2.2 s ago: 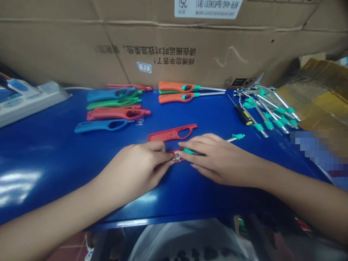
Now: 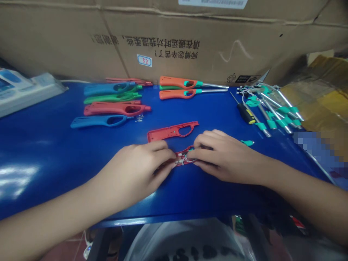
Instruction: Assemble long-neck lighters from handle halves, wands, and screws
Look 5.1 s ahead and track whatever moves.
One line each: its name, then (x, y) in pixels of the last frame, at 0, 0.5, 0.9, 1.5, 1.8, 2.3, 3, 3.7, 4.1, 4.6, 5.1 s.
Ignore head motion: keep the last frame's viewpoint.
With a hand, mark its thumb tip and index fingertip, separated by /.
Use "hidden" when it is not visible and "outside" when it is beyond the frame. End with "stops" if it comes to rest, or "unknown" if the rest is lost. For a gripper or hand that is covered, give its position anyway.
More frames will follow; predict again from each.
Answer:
red handle half with lighter mechanism: (179, 157) (182, 160) (185, 160) (188, 162) (189, 163) (189, 164) (190, 164) (187, 163) stops
metal wand with green collar: (244, 143) (242, 145) (244, 145) (243, 143) (242, 142) (242, 141) (245, 140) (253, 139) (253, 139) (250, 144) (260, 142)
left hand: (173, 163)/(177, 163) (176, 172)/(179, 168) (182, 175)/(184, 174) (180, 176)/(183, 176) (181, 177)/(183, 178) (183, 176)/(185, 178) (185, 178)/(186, 178) (182, 172)/(184, 171) (182, 174)/(188, 168) (182, 171)/(183, 173) (180, 170)/(181, 172)
right hand: (197, 162)/(190, 160) (193, 160)/(190, 161) (197, 160)/(196, 161) (198, 160)/(199, 161) (200, 161)/(199, 161) (198, 162)/(200, 161) (201, 161)/(201, 162) (203, 154)/(199, 159) (202, 157)/(198, 159) (197, 158)/(198, 161) (201, 147)/(199, 149)

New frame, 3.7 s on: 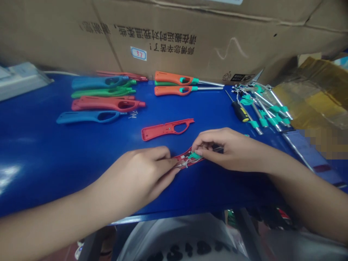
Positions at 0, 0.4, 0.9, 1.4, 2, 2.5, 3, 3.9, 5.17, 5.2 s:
red handle half with lighter mechanism: (181, 160) (181, 161) (181, 160) (182, 159) (181, 150) (179, 151) (179, 151) (179, 151) (177, 153) (176, 153)
metal wand with green collar: (246, 136) (246, 136) (243, 141) (252, 139) hidden hidden hidden hidden hidden hidden
left hand: (176, 169)/(178, 168) (177, 171)/(183, 165) (177, 168)/(177, 170) (174, 167)/(176, 169) (174, 166)/(185, 157) (172, 163)/(190, 158) stops
right hand: (198, 151)/(194, 157) (197, 154)/(192, 156) (191, 155)/(192, 159) (196, 144)/(193, 146) (201, 152)/(199, 156) (201, 152)/(198, 154) (201, 151)/(198, 153) (201, 151)/(198, 155) (198, 152)/(197, 156) (198, 152)/(197, 156)

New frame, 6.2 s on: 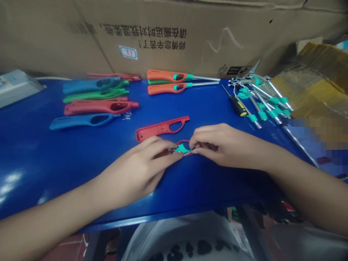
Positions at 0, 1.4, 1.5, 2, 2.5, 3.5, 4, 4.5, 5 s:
red handle cover half: (162, 128) (162, 128) (162, 128) (162, 128) (162, 128) (173, 129) (174, 137) (173, 149) (173, 149)
left hand: (167, 163)/(185, 156) (166, 162)/(186, 156) (166, 162)/(186, 156) (166, 162)/(186, 156) (166, 162)/(186, 156) (167, 160)/(182, 153) (161, 148)/(173, 133) (168, 160)/(170, 148) (165, 159)/(166, 149)
right hand: (196, 149)/(193, 154) (191, 152)/(194, 158) (192, 151)/(194, 158) (192, 149)/(194, 157) (191, 150)/(193, 158) (194, 133)/(195, 132) (192, 131)/(187, 125) (187, 156)/(180, 143) (185, 156)/(180, 142)

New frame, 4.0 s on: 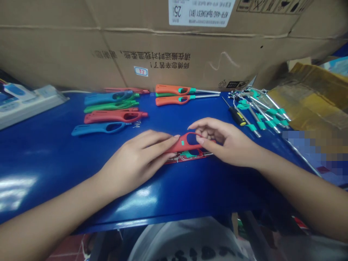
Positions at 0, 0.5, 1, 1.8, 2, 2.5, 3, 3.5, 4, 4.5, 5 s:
red handle half with lighter mechanism: (178, 159) (178, 160) (178, 161) (180, 153) (180, 152) (176, 157) (175, 162) (174, 150) (169, 140) (173, 147) (171, 150)
red handle cover half: (179, 144) (178, 154) (178, 155) (179, 148) (180, 148) (176, 153) (175, 159) (174, 146) (169, 137) (173, 144) (171, 146)
metal wand with green collar: (209, 154) hidden hidden (253, 143) (246, 141) (237, 139) (242, 144) (224, 136) (210, 129) (200, 140) (205, 140)
left hand: (168, 153)/(179, 139) (174, 164)/(176, 153) (171, 163)/(172, 154) (171, 156)/(173, 153) (171, 155)/(174, 153) (176, 155)/(173, 160) (178, 168)/(183, 158) (172, 156)/(176, 149) (164, 146)/(166, 140) (168, 152)/(172, 147) (175, 155)/(170, 158)
right hand: (196, 139)/(191, 133) (191, 161)/(185, 149) (189, 161)/(184, 149) (194, 154)/(198, 151) (191, 154)/(193, 148) (186, 167)/(185, 150) (191, 162)/(187, 159) (197, 149)/(196, 146) (213, 136)/(211, 126) (199, 143)/(196, 137) (201, 146)/(198, 142)

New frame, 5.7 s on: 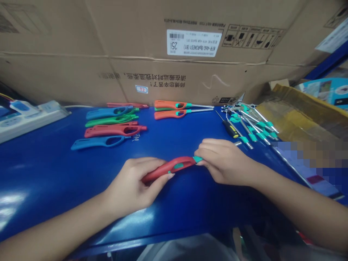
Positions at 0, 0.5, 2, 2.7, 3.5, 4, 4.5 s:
red handle half with lighter mechanism: (168, 170) (169, 166) (176, 160) (178, 165) (179, 171) (190, 173) (192, 174)
red handle cover half: (168, 167) (168, 162) (176, 156) (178, 161) (179, 167) (190, 168) (192, 169)
metal wand with green collar: (237, 144) (237, 147) (204, 149) (221, 151) (227, 151) (221, 157) (251, 156)
black and yellow screwdriver: (229, 128) (229, 128) (229, 128) (234, 115) (164, 140) (194, 118) (203, 131)
small silver screw: hidden hidden hidden hidden (132, 137) (157, 129) (170, 159)
left hand: (172, 175)/(168, 178) (175, 170)/(163, 181) (170, 166)/(174, 152) (164, 169)/(172, 157) (171, 180)/(177, 166) (175, 184)/(184, 166) (175, 173)/(179, 158)
right hand: (200, 159)/(197, 162) (197, 161)/(196, 163) (199, 153)/(202, 151) (229, 119)/(231, 115) (167, 138)/(162, 138) (202, 108)/(199, 116) (206, 111)/(201, 125)

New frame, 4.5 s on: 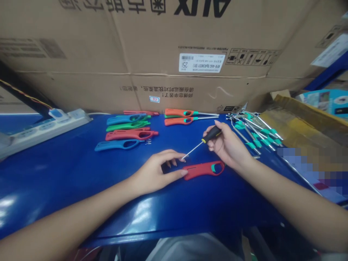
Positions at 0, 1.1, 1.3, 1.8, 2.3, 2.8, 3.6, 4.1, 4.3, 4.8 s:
metal wand with green collar: (256, 157) (227, 161) hidden hidden hidden hidden hidden hidden hidden hidden
black and yellow screwdriver: (212, 135) (215, 144) (217, 145) (219, 140) (221, 138) (222, 139) (220, 141) (219, 142) (217, 144) (215, 149)
small silver screw: (182, 159) (187, 170) (187, 172) (187, 171) (188, 170) (194, 173) (192, 173) (195, 174) stops
left hand: (187, 172)/(189, 160) (187, 175)/(187, 177) (188, 176)/(188, 179) (191, 181)/(191, 173) (189, 174)/(190, 174) (192, 183)/(195, 170) (191, 180)/(194, 176) (192, 184)/(197, 172) stops
right hand: (214, 118)/(209, 130) (212, 138)/(209, 144) (211, 152)/(212, 130) (211, 150)/(216, 123) (212, 146)/(224, 122) (209, 151)/(220, 123) (208, 152)/(216, 125) (207, 153)/(212, 129) (205, 155)/(211, 130) (202, 163)/(207, 135)

